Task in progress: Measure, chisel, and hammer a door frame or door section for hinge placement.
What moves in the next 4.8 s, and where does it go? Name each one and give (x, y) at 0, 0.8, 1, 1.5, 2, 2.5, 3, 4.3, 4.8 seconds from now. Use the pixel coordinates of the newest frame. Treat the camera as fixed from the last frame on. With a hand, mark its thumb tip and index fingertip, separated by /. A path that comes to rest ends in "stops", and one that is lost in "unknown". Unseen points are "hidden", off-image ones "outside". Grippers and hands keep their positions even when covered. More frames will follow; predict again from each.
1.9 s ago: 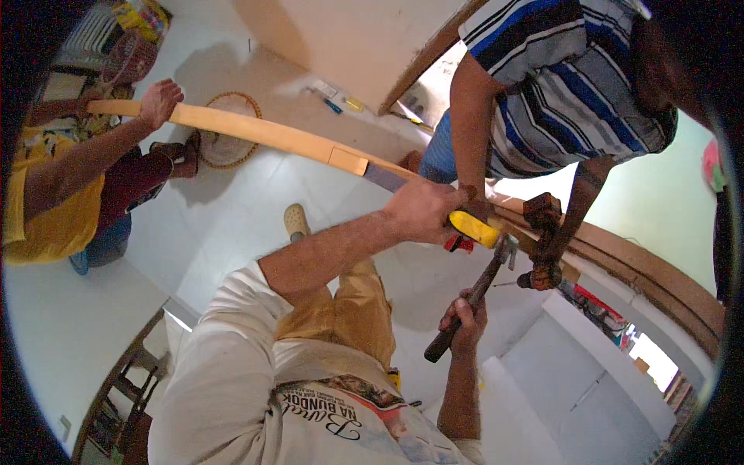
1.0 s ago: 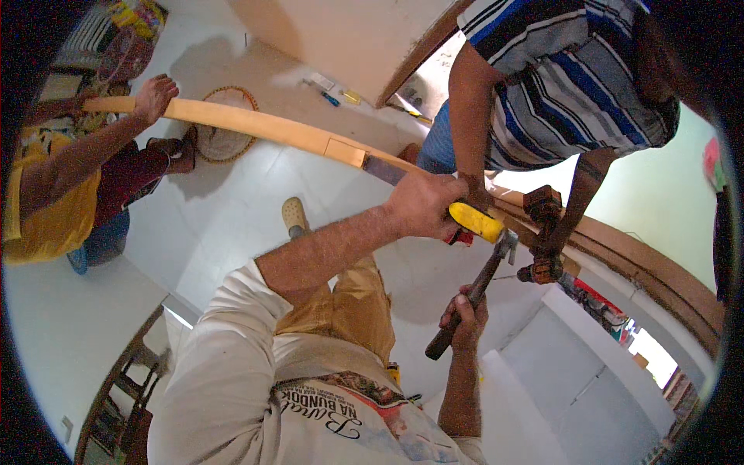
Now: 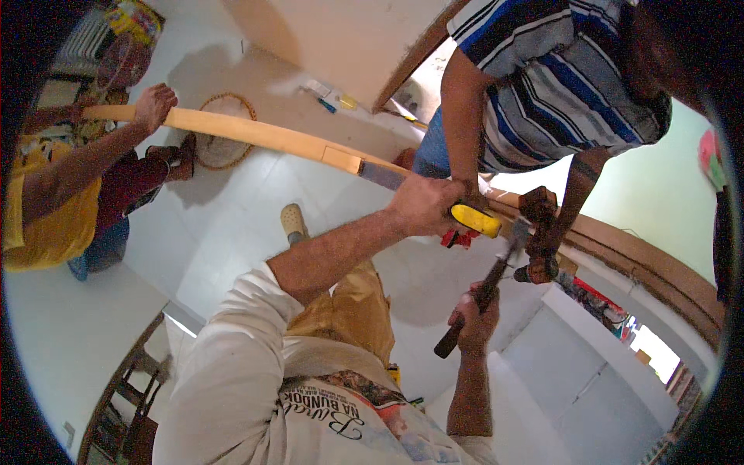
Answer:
yellow and black wood chisel: (431, 202) (430, 201) (427, 202) (427, 199) (423, 197) (421, 197) stops
claw hammer with dark handle: (484, 293) (500, 289) (478, 289) (504, 288) (468, 285) (494, 293) (512, 287) (475, 283) (493, 289)
left hand: (454, 215)/(465, 195) (452, 214)/(466, 190) (448, 213)/(463, 189) (446, 211)/(461, 188) (446, 210)/(453, 191) (444, 209)/(447, 192) (442, 206)/(444, 191) (431, 205)/(432, 192) (433, 204)/(433, 190)
right hand: (468, 292)/(476, 284) (472, 286)/(479, 277) (462, 288)/(468, 278) (488, 281)/(488, 274) (471, 282)/(475, 272) (481, 289)/(485, 280) (493, 277)/(495, 270) (460, 279)/(465, 270) (471, 280)/(474, 271)

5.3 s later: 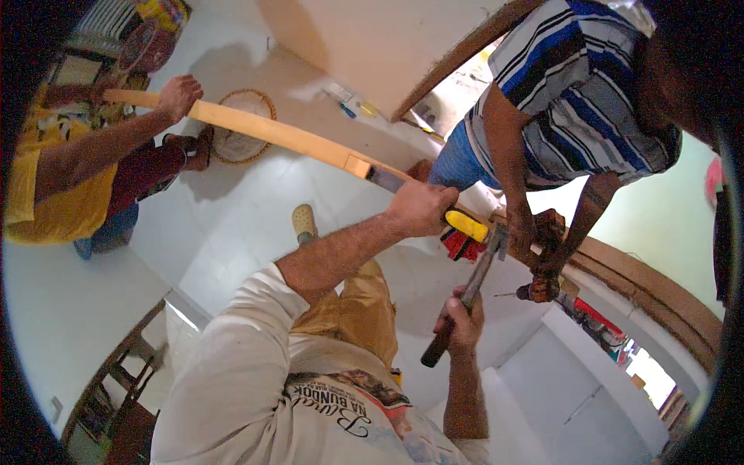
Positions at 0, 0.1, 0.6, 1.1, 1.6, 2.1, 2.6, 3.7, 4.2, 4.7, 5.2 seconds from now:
claw hammer with dark handle: (467, 300) (483, 302) (471, 295) (479, 298) (477, 304) (473, 301) (480, 297) (483, 300) (483, 295) (485, 301) (462, 294)
right hand: (452, 298)/(460, 289) (468, 296)/(475, 288) (457, 294)/(462, 284) (462, 293)/(466, 285) (467, 297)/(471, 288) (460, 298)/(462, 288) (467, 291)/(471, 282) (471, 295)/(475, 283) (472, 291)/(474, 279) (464, 296)/(470, 286) (444, 294)/(450, 285)

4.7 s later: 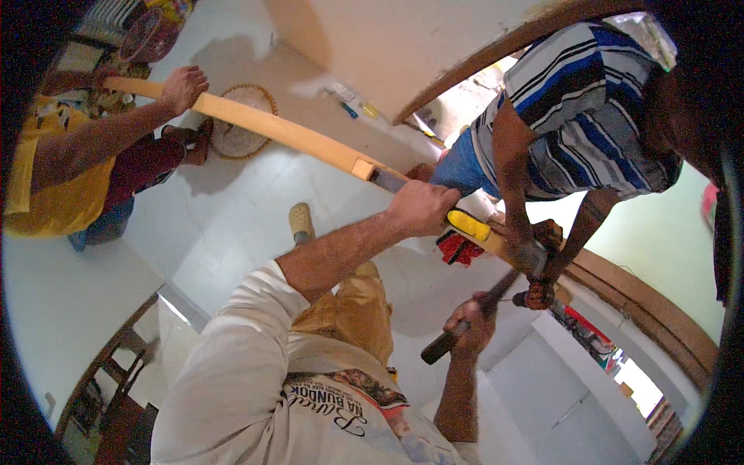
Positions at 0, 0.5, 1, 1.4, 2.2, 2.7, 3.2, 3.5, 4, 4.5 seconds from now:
yellow and black wood chisel: (431, 207) (428, 204) (406, 185) (392, 222) (357, 234) (293, 149) (319, 124) (329, 134) (327, 128) (312, 125)
claw hammer with dark handle: (485, 307) (463, 300) (471, 301) (447, 303) (436, 308) (472, 280) (488, 235) (495, 204) (477, 193) (467, 179)
left hand: (445, 218)/(446, 204) (445, 216)/(445, 202) (436, 191)/(431, 179) (403, 230)/(411, 210) (375, 240)/(398, 209) (291, 131)/(293, 126) (329, 118)/(299, 104) (341, 136)/(302, 113) (341, 129)/(309, 115) (327, 128)/(290, 113)
right hand: (465, 302)/(470, 293) (446, 299)/(452, 291) (456, 297)/(462, 289) (431, 305)/(436, 296) (422, 311)/(427, 302) (454, 291)/(462, 278) (476, 255)/(481, 234) (486, 223)/(485, 204) (466, 202)/(468, 190) (458, 200)/(461, 180)

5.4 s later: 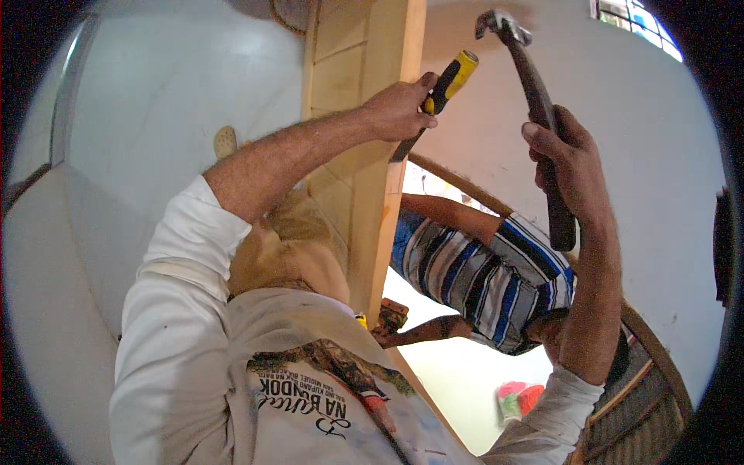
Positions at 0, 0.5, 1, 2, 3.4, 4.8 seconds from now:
claw hammer with dark handle: (543, 126) (528, 132) (537, 106) (540, 126) (519, 135) (519, 135)
left hand: (436, 123)/(434, 91) (436, 122)/(434, 86) (433, 122)/(429, 88) (432, 136)/(432, 102) (406, 147)/(417, 118) (408, 156)/(417, 124)
right hand: (524, 128)/(533, 131) (509, 133)/(520, 138) (512, 114)/(523, 123) (519, 129)/(528, 134) (506, 132)/(515, 134) (503, 132)/(514, 136)

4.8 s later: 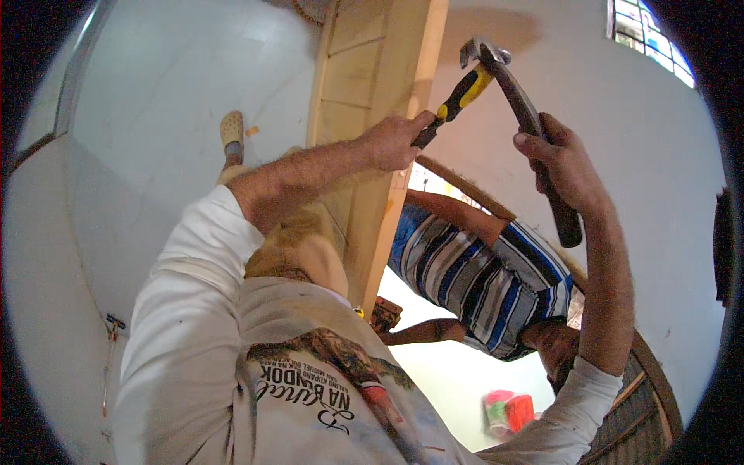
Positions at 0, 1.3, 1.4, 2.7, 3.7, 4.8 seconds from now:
claw hammer with dark handle: (536, 137) (541, 129) (544, 128) (536, 127) (536, 123) (541, 103)
right hand: (520, 132)/(530, 137) (524, 125)/(533, 134) (530, 120)/(538, 130) (515, 124)/(528, 130) (516, 118)/(528, 125) (524, 102)/(535, 110)

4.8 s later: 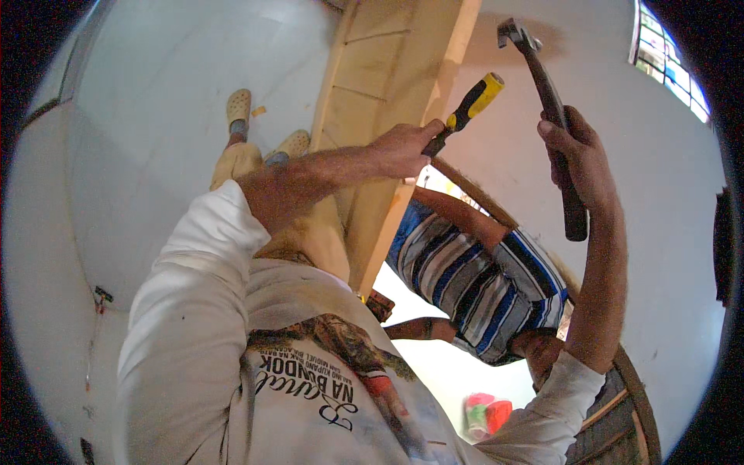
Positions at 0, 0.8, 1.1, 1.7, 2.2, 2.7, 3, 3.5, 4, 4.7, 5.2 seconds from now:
claw hammer with dark handle: (557, 123) (557, 139) (556, 142) (582, 139) (546, 158) (575, 144) (552, 159) (558, 157) (553, 167) (562, 160) (585, 158)
right hand: (540, 121)/(549, 129) (541, 138)/(547, 141) (540, 141)/(547, 143) (557, 142)/(561, 142) (531, 159)/(538, 158) (557, 141)/(562, 144) (538, 158)/(547, 161) (542, 157)/(548, 163) (539, 168)/(546, 174) (547, 163)/(553, 163) (563, 156)/(566, 161)

